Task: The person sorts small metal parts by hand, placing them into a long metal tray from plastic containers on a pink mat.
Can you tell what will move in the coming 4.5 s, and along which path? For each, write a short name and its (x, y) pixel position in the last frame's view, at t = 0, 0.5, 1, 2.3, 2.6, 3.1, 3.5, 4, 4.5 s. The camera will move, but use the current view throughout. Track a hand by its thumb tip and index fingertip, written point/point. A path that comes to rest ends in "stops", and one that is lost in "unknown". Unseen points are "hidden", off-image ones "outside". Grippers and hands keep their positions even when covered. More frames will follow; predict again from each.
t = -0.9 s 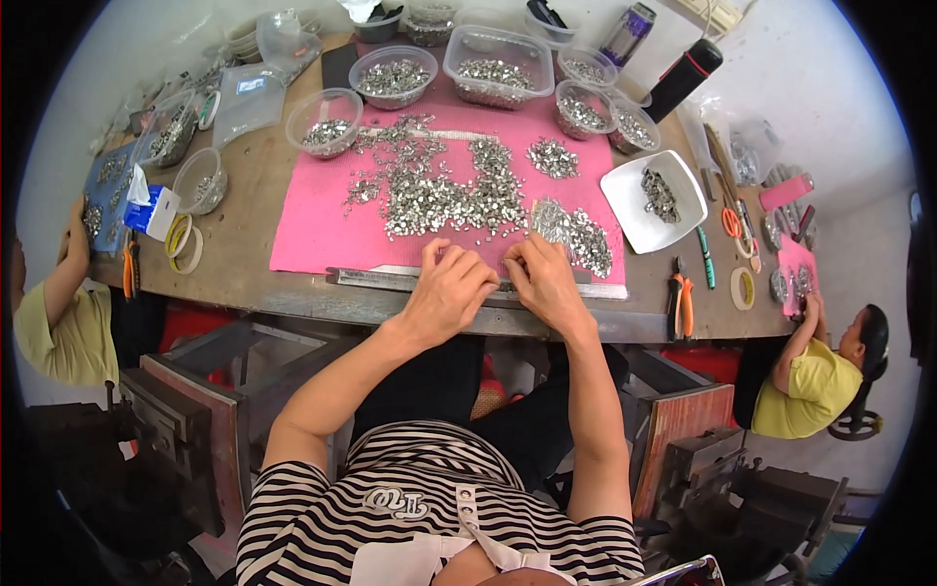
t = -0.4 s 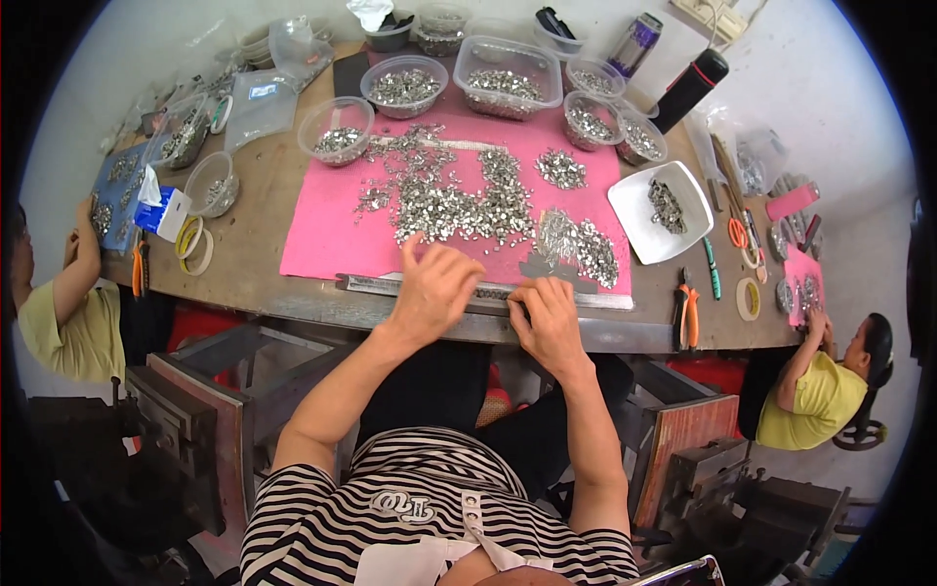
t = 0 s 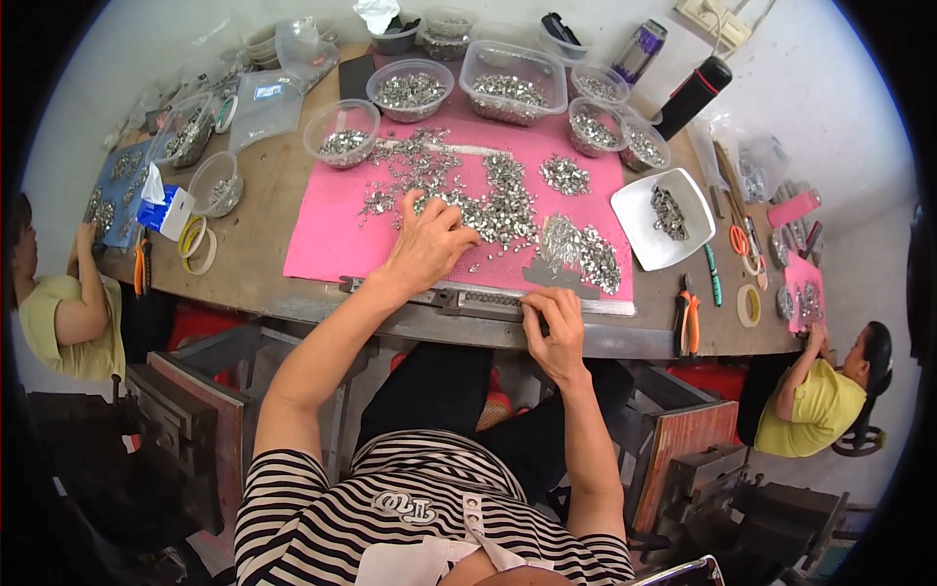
left hand: (466, 243)/(470, 239) (468, 246)/(465, 241) (463, 251)/(462, 247) (502, 301)/(502, 293) (497, 299)/(488, 281) (493, 301)/(482, 276) (451, 315)/(438, 300) (450, 322)/(439, 312) (460, 305)/(455, 280)
right hand: (526, 308)/(528, 299) (531, 307)/(533, 299) (533, 306)/(534, 299) (538, 304)/(539, 297) (533, 303)/(536, 296) (535, 307)/(542, 293) (528, 326)/(548, 310) (529, 330)/(548, 317) (532, 311)/(543, 288)

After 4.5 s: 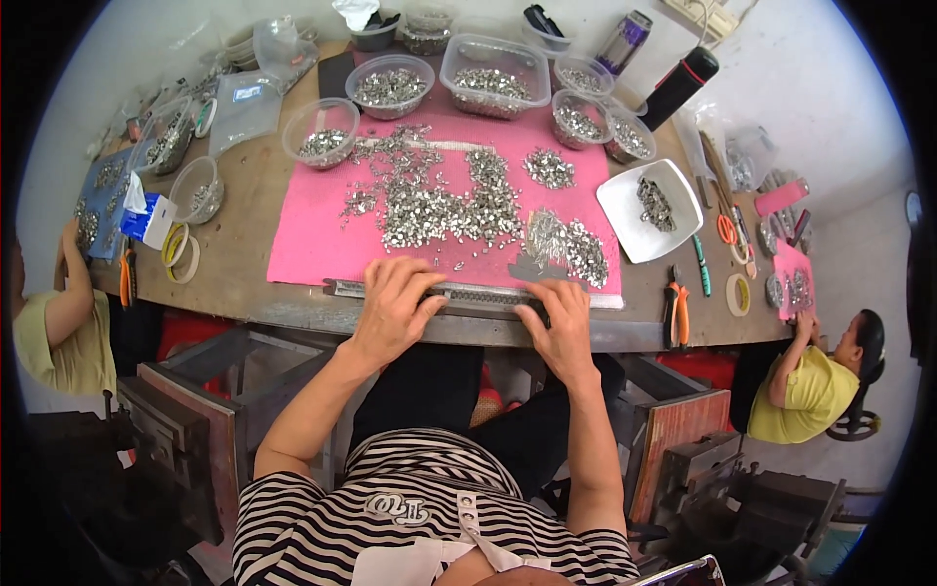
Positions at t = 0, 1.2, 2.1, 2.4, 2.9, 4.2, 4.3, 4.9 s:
left hand: (446, 303)/(440, 277) (452, 269)/(453, 260) (458, 261)/(459, 257) (459, 267)/(456, 263) (465, 267)/(462, 262) (464, 294)/(462, 283) (468, 295)/(464, 282) (460, 299)/(461, 283)
right hand: (519, 306)/(530, 283) (504, 260)/(500, 248) (496, 262)/(503, 258) (501, 267)/(507, 264) (500, 269)/(505, 266) (481, 260)/(488, 257) (484, 261)/(491, 258) (484, 290)/(483, 284)

